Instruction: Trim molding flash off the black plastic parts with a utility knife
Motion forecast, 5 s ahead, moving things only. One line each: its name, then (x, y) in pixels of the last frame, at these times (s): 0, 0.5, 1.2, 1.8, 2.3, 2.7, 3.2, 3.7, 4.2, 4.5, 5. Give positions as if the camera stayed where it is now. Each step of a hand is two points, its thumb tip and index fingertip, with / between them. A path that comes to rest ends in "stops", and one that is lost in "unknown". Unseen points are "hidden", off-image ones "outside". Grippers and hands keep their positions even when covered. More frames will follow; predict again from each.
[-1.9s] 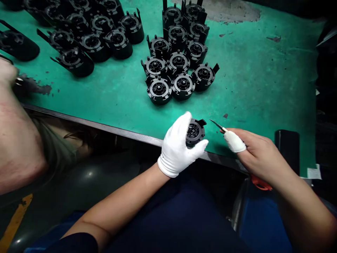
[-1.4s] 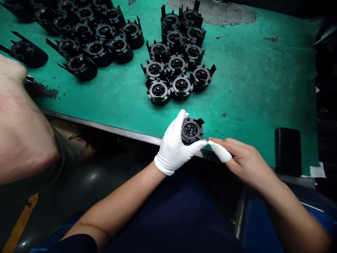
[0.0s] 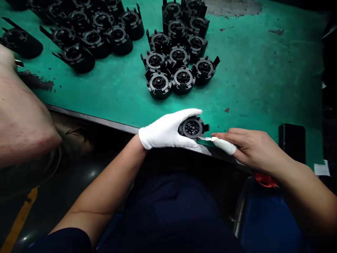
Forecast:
slim utility knife: (210, 139) (210, 132) (206, 146) (208, 143) (206, 145) (218, 138) (199, 127) (197, 123) (196, 122) (203, 132) (203, 134)
black round plastic part with tabs: (192, 129) (194, 129) (195, 133) (195, 132) (195, 133) (179, 126) (181, 126) (183, 125) (184, 125) (182, 127) (185, 128)
left hand: (197, 147)/(204, 113) (202, 146)/(204, 115) (210, 151)/(198, 118) (210, 150)/(199, 118) (208, 150)/(199, 115) (192, 145)/(173, 104) (195, 141)/(179, 105) (197, 136)/(179, 107) (199, 136)/(179, 108) (193, 140)/(183, 108) (190, 142)/(192, 110)
right hand: (224, 143)/(212, 136) (223, 138)/(214, 130) (217, 157)/(203, 148) (218, 154)/(205, 143) (217, 154)/(203, 151) (231, 149)/(216, 139) (211, 130)/(201, 124) (207, 128)/(201, 121) (204, 128)/(199, 121) (209, 139)/(202, 134) (213, 142)/(202, 136)

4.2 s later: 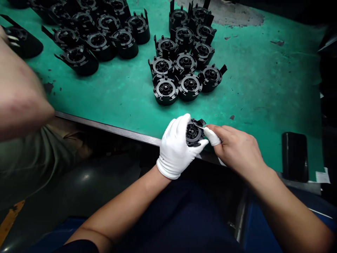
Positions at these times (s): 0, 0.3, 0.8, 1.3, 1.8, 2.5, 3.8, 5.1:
slim utility knife: (203, 129) (211, 140) (211, 141) (206, 144) (208, 142) (189, 168) (216, 123) (217, 174)
black round plastic part with tabs: (193, 133) (191, 135) (193, 135) (193, 136) (193, 136) (189, 134) (186, 127) (201, 151)
left hand: (208, 143)/(189, 116) (202, 147)/(193, 116) (199, 150)/(201, 118) (199, 151)/(206, 120) (202, 159)/(206, 124) (202, 148)/(187, 118) (198, 138)/(186, 107) (203, 155)/(206, 147)
right hand: (212, 136)/(206, 128) (218, 147)/(209, 142) (222, 150)/(209, 143) (220, 152)/(205, 147) (218, 149)/(211, 154) (189, 179)/(183, 182) (221, 132)/(217, 125) (221, 173)/(206, 165)

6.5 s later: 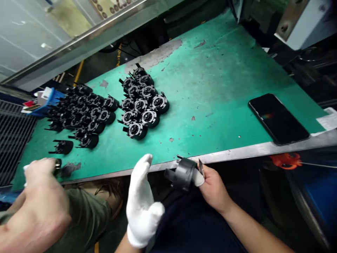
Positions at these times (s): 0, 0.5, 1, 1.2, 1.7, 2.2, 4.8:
slim utility knife: (201, 169) (181, 174) (178, 170) (177, 170) (178, 170) (176, 169) hidden
black round plastic part with tabs: (183, 174) (168, 175) (168, 179) (168, 180) (167, 181) (167, 181) (148, 81)
left hand: (170, 204)/(153, 163) (173, 173)/(163, 160) (173, 173)/(167, 162) (173, 174)/(168, 164) (174, 174)/(169, 163) (174, 174)/(171, 168) unknown
right hand: (184, 173)/(178, 163) (185, 174)/(177, 178) (180, 173)/(173, 176) (180, 171)/(174, 179) (181, 171)/(176, 179) (180, 171)/(179, 182) unknown

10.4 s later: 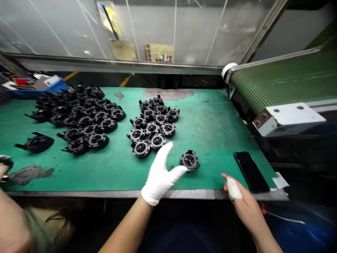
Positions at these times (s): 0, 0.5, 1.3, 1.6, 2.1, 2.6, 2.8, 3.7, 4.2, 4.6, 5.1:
slim utility knife: hidden (206, 169) (198, 173) (205, 158) (201, 167) (184, 170) (214, 147) (190, 181) stops
black round plastic part with tabs: (189, 162) (193, 161) (185, 168) (185, 168) (168, 170) (169, 168) (169, 171) (178, 177) stops
left hand: (174, 165)/(165, 143) (199, 171)/(191, 149) (195, 181)/(184, 153) (193, 177)/(184, 153) (172, 177)/(162, 152) (177, 177)/(167, 154) (177, 179)/(169, 154) (191, 187)/(179, 161) (192, 188)/(179, 162) (192, 189)/(180, 162) (192, 191)/(183, 162)
right hand: (227, 186)/(220, 176) (217, 175)/(209, 166) (206, 176)/(200, 172) (218, 165)/(213, 161) (206, 172)/(201, 169) (196, 169)/(191, 164) (217, 154)/(214, 149) (203, 190)/(194, 180) stops

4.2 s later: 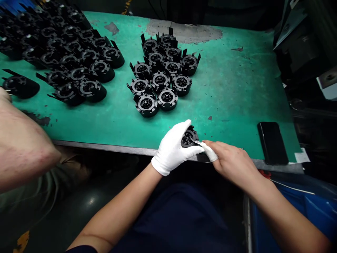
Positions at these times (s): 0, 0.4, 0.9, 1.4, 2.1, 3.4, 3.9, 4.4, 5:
slim utility knife: (200, 143) (200, 144) (201, 144) (203, 145) (202, 144) (199, 138) (204, 137) (202, 148) (202, 147)
left hand: (205, 151)/(192, 122) (204, 151)/(192, 123) (203, 153)/(197, 123) (205, 152)/(197, 124) (206, 152)/(197, 124) (205, 156)/(192, 122) stops
right hand: (214, 154)/(203, 143) (216, 157)/(204, 144) (215, 155)/(205, 144) (213, 155)/(205, 145) (214, 152)/(204, 144) (209, 146)/(202, 141) (215, 147)/(208, 141) (211, 159)/(204, 157) (210, 158)/(203, 154)

